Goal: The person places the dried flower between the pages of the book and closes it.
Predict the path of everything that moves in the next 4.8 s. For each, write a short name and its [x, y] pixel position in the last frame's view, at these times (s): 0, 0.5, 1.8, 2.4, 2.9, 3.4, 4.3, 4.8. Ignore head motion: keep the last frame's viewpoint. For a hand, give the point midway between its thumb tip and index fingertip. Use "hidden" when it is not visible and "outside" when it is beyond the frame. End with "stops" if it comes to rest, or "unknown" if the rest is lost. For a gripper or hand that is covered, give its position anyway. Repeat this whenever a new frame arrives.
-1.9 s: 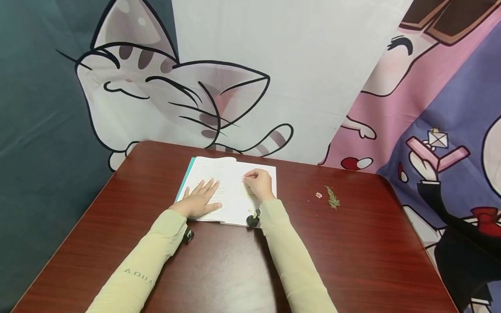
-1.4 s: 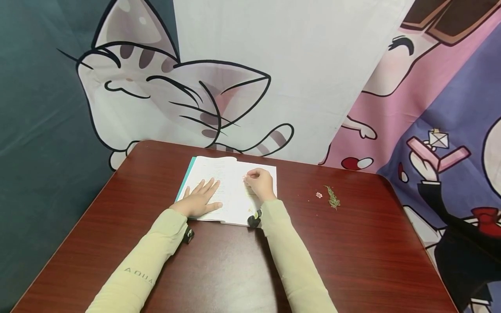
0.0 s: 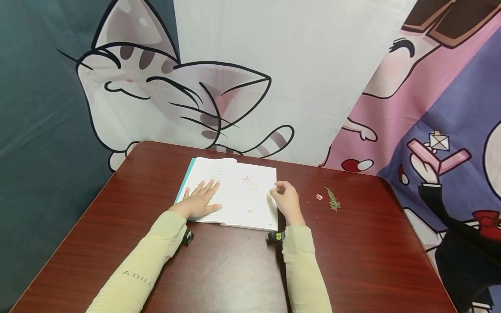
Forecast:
right hand: [273, 188] [274, 191] [266, 179] [236, 180] [230, 184] stops

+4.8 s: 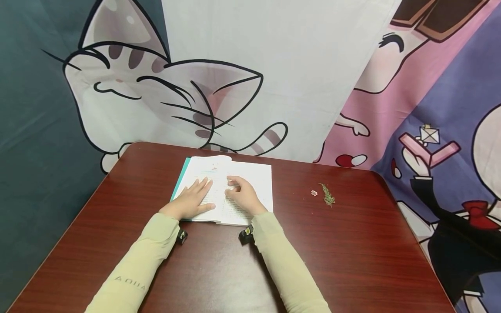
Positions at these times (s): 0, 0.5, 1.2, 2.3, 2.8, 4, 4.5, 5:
right hand: [225, 184] [227, 186] [271, 181] [316, 191] [315, 195] stops

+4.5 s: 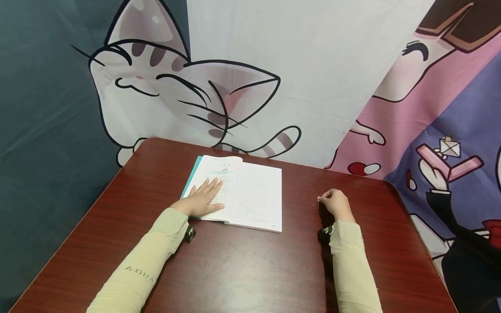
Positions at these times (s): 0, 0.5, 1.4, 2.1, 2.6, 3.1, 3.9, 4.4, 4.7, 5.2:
small round pink dried flower: [319, 198] [318, 199] [306, 192] [283, 188] [265, 185] [257, 182] stops
right hand: [323, 201] [323, 201] [310, 193] [285, 188] [268, 184] [259, 182] [255, 180] [257, 179] [265, 181] [280, 188]

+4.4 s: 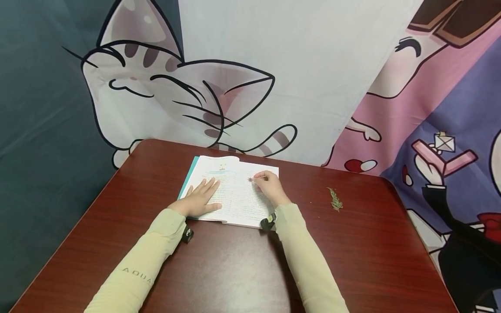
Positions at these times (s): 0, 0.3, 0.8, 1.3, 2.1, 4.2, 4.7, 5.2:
right hand: [253, 179] [262, 180] [277, 187] [276, 189] [279, 185] [230, 185] stops

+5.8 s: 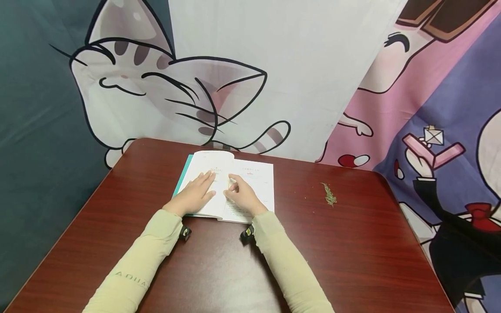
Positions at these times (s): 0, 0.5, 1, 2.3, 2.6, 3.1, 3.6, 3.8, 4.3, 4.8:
green dried leafy sprig: [330, 195] [330, 195] [330, 195] hidden hidden [328, 196] [327, 195] [327, 195] [326, 195] [319, 192]
right hand: [225, 183] [226, 183] [229, 181] [311, 174] [324, 181] [335, 193] [331, 198] [330, 199] [329, 198] [321, 193]

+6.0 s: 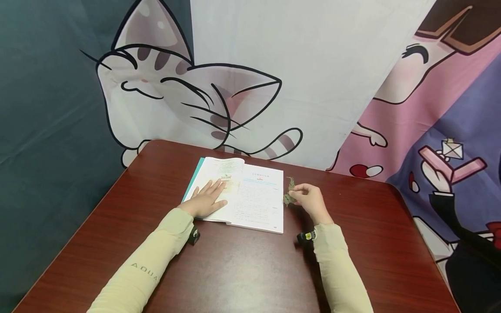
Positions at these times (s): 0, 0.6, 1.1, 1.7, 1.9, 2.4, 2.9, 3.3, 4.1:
green dried leafy sprig: [290, 192] [275, 186] [262, 185] [257, 184] stops
right hand: [291, 192] [274, 188] [263, 186] [258, 184] [258, 185] [260, 183] [263, 181] [253, 192] [225, 210]

